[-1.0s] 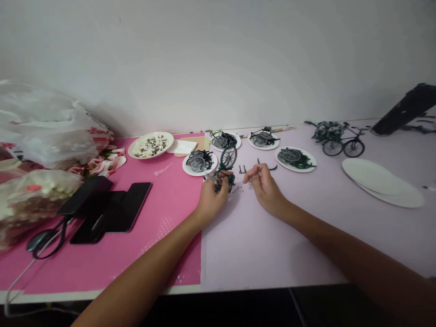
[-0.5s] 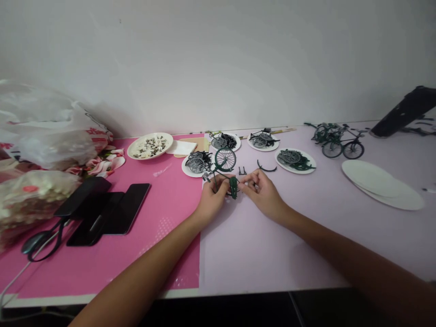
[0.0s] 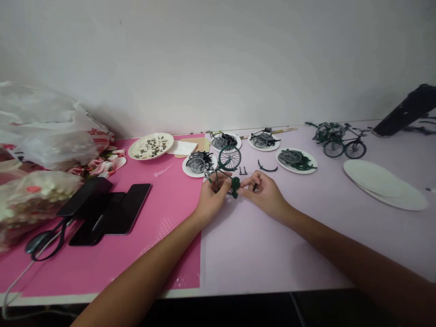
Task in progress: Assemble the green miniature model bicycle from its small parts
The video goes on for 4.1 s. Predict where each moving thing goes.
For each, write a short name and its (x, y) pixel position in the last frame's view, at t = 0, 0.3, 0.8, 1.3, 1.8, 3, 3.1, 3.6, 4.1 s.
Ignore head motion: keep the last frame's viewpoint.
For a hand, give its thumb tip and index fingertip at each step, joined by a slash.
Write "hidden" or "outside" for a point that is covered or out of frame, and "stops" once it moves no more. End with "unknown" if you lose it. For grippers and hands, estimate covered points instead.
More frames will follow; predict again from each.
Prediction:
green miniature bicycle frame with wheel: (227, 173) (233, 163) (228, 169) (229, 171) (219, 166) (220, 166) (220, 166) (236, 172) (241, 176)
tiny dark bicycle part: hidden hidden hidden hidden hidden (267, 185) (265, 183) (247, 187) hidden
left hand: (234, 178)/(232, 177) (233, 176)/(231, 172) (242, 186)/(235, 176) (240, 185)/(234, 181) (231, 176)/(224, 172) (229, 178)/(223, 175) (228, 179)/(223, 174) (236, 188)/(233, 182) (241, 192)/(237, 186)
right hand: (237, 190)/(258, 186) (244, 181)/(264, 181) (242, 186)/(257, 189) (238, 191)/(256, 194) (245, 182)/(255, 187) (269, 181)/(266, 184) (267, 179)/(264, 183) (249, 187)/(245, 186) (245, 188)/(246, 188)

